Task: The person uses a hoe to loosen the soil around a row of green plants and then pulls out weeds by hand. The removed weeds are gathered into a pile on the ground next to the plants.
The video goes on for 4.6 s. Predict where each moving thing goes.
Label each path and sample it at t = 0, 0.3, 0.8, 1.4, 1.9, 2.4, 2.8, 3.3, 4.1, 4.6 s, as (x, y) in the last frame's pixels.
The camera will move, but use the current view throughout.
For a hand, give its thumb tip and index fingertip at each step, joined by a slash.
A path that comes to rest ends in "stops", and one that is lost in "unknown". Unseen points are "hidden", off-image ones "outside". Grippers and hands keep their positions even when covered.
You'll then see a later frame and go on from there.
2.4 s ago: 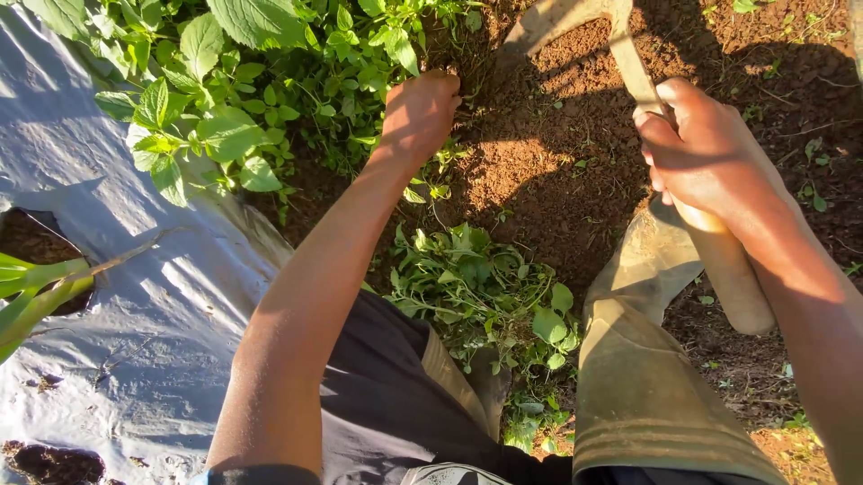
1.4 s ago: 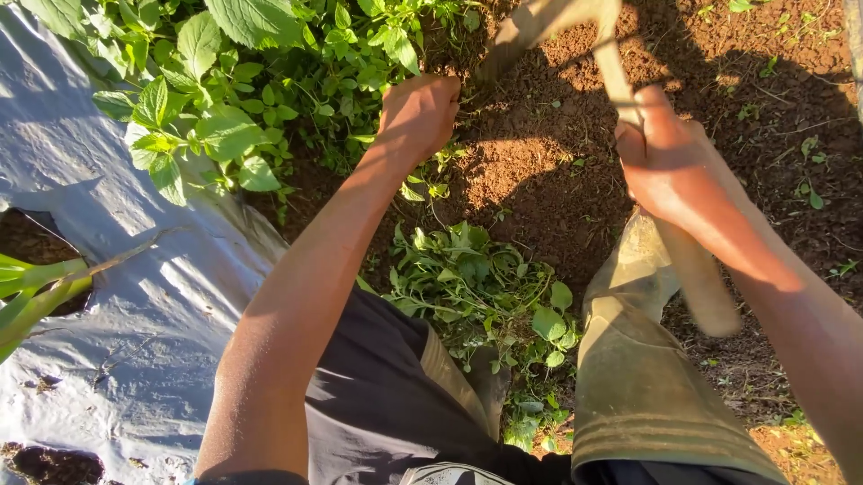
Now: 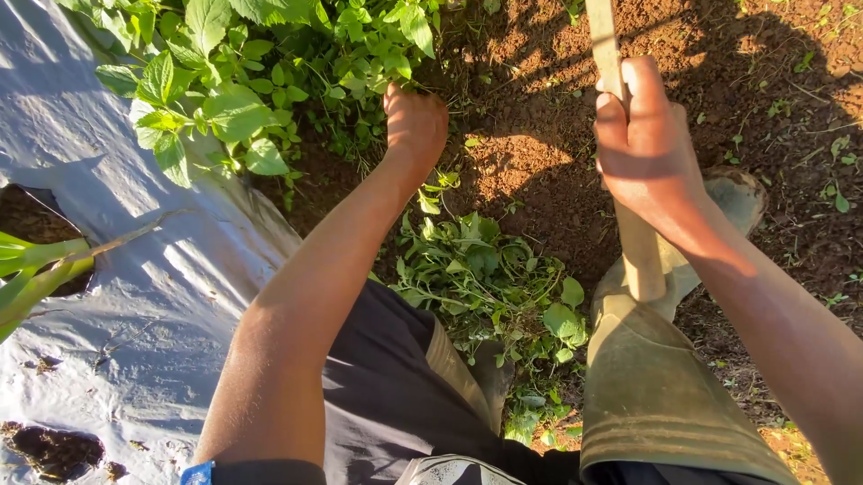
curved hand hoe with wooden handle: (610, 74) (602, 85) (611, 81) (582, 147) (583, 148) (617, 135) (606, 173) (603, 192) (575, 239) (563, 196)
left hand: (417, 130)/(417, 126) (416, 142)/(423, 128) (422, 142)/(424, 155) (427, 154)/(431, 146) (428, 151)/(430, 162) (428, 144)/(431, 154) (423, 143)/(427, 153) (420, 145)/(422, 157) (421, 144)/(424, 148) (431, 141)/(432, 144)
right hand: (607, 106)/(605, 107) (601, 106)/(605, 105) (607, 111)/(604, 104) (589, 178)/(579, 122) (574, 170)/(578, 154) (600, 165)/(597, 136) (586, 192)/(585, 170) (580, 204)/(582, 183) (557, 257)/(561, 235) (546, 210)/(550, 182)

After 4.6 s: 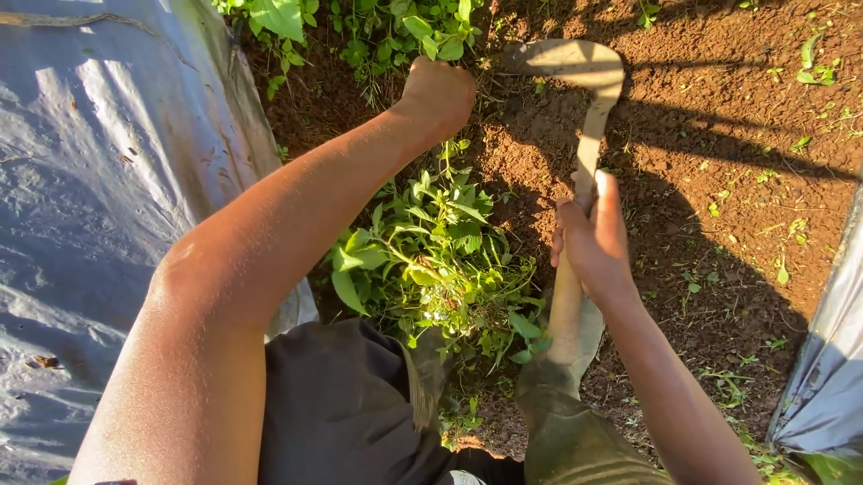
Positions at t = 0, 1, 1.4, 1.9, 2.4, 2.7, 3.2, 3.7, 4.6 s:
curved hand hoe with wooden handle: (584, 189) (579, 186) (577, 191) (597, 193) (589, 222) (591, 253) (552, 247) (555, 242) (586, 205)
left hand: (450, 101)/(447, 106) (456, 117)/(452, 115) (458, 115)/(449, 118) (455, 138)/(442, 147) (435, 167)/(429, 174) (433, 209)/(425, 211) (426, 216)/(406, 211) (467, 244)/(474, 194) (466, 178)/(449, 147)
right hand: (565, 196)/(573, 173) (566, 200)/(573, 179) (571, 208)/(577, 181) (585, 213)/(589, 184) (577, 239)/(581, 208) (590, 272)/(587, 247) (548, 269)/(544, 239) (544, 264)/(555, 219) (577, 207)/(585, 191)

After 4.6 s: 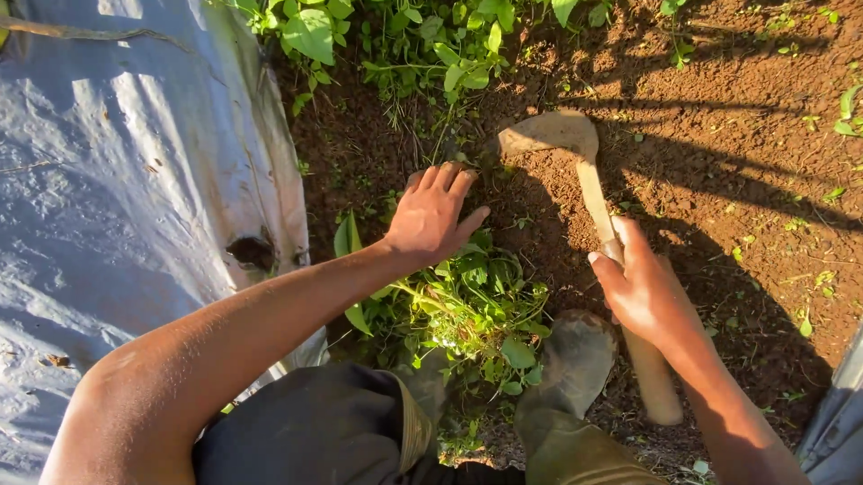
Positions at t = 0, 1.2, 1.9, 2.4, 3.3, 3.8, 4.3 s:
curved hand hoe with wooden handle: (610, 245) (642, 223) (639, 214) (618, 225) (619, 262) (614, 263) (607, 304)
left hand: (488, 207)/(472, 174) (457, 186)/(470, 152) (485, 167)/(476, 182) (488, 165)/(476, 184) (486, 182)/(476, 199) (485, 194)/(478, 206) (448, 218)/(451, 210)
right hand: (601, 246)/(609, 230) (624, 235)/(630, 206) (619, 226)/(630, 189) (609, 234)/(618, 204) (612, 283)/(620, 245) (600, 283)/(610, 251) (611, 313)/(606, 302)

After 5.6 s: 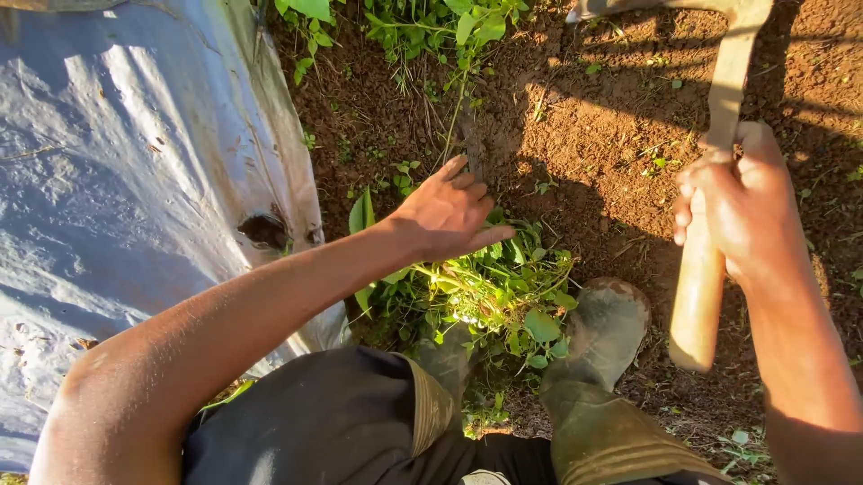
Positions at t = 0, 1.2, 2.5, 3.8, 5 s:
curved hand hoe with wooden handle: (719, 148) (664, 164) (667, 178) (652, 170) (583, 148)
small handful of green weeds: hidden outside outside (456, 2) (454, 19)
left hand: (509, 237)/(475, 218) (468, 59)/(499, 40) (447, 65)/(494, 46) (483, 46)/(458, 9) (444, 68)/(439, 75)
right hand: (694, 178)/(705, 148) (634, 170)/(643, 156) (634, 184)/(646, 172) (634, 181)/(637, 155) (573, 153)/(582, 122)

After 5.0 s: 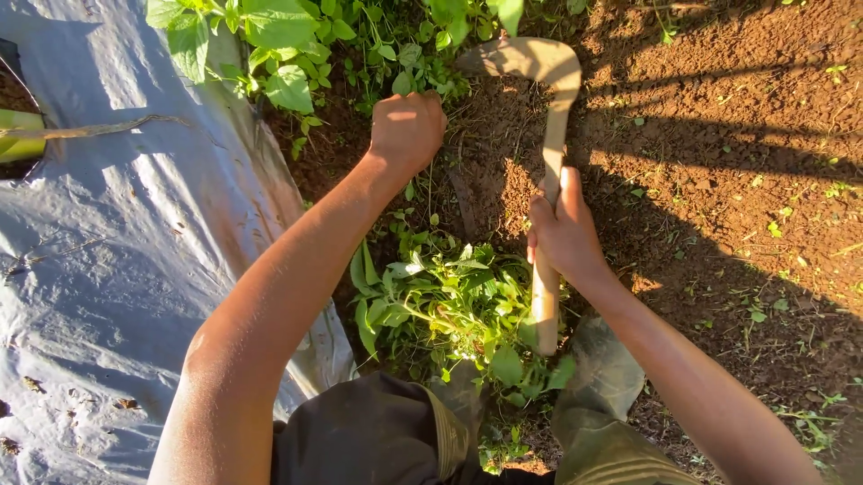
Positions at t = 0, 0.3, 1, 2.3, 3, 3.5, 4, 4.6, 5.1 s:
curved hand hoe with wooden handle: (550, 186) (599, 155) (552, 197) (595, 282) (587, 278) (606, 221) (570, 285) (741, 183) (735, 215)
pile of leafy weeds: (456, 313) (456, 313) (456, 313) (456, 313) (457, 318) (469, 318) (475, 323) (464, 318) (464, 318)
small handful of green weeds: (425, 81) (423, 89) (429, 110) (458, 219) (452, 190) (451, 261) hidden hidden hidden
left hand: (425, 121)/(421, 127) (433, 123)/(426, 119) (442, 137)/(433, 142) (494, 244)/(480, 208) (492, 266)/(496, 206) (460, 285)/(453, 248) (468, 269)/(475, 236) (481, 210)/(478, 195) (474, 123)/(455, 62)
right hand: (539, 193)/(548, 162) (572, 175)/(579, 146) (543, 206)/(549, 161) (610, 320)/(604, 272) (581, 300)/(584, 262) (586, 236)/(593, 224) (561, 299)/(572, 250) (714, 205)/(727, 176) (715, 228)/(720, 202)

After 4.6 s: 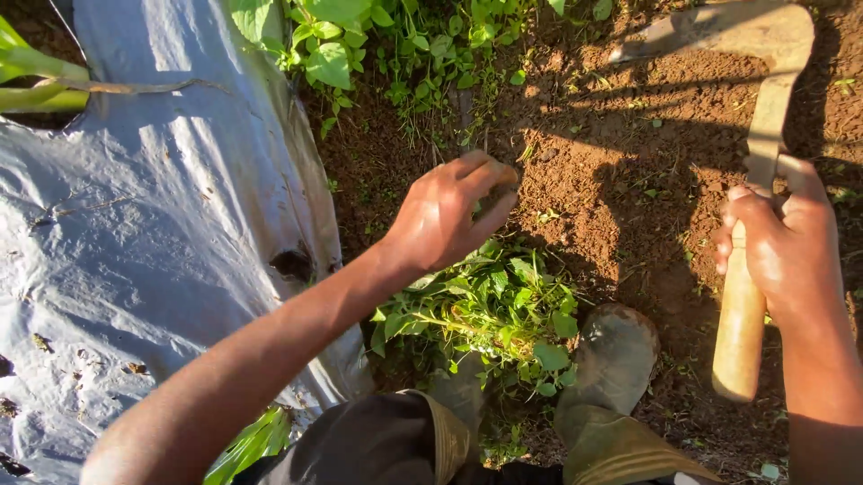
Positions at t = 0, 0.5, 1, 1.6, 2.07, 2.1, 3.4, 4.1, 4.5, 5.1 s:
curved hand hoe with wooden handle: (759, 182) (751, 214) (750, 211) (667, 172) (639, 169) (646, 167) (598, 202) (603, 206) (629, 204) outside
left hand: (511, 193)/(509, 179) (496, 121)/(482, 61) (444, 95)/(461, 67) (464, 119)/(481, 82) (471, 118)/(479, 94) (472, 118)/(479, 94) (457, 240)/(450, 237) (475, 255)/(457, 265) (466, 254)/(457, 252) (533, 233)/(528, 220)
right hand: (733, 202)/(746, 175) (732, 225)/(737, 201) (731, 224)/(736, 193) (649, 176)/(661, 157) (620, 175)/(626, 157) (621, 174)/(629, 154) (585, 217)/(586, 185) (585, 214)/(591, 186) (610, 213)/(618, 182) (841, 302)/(861, 294)

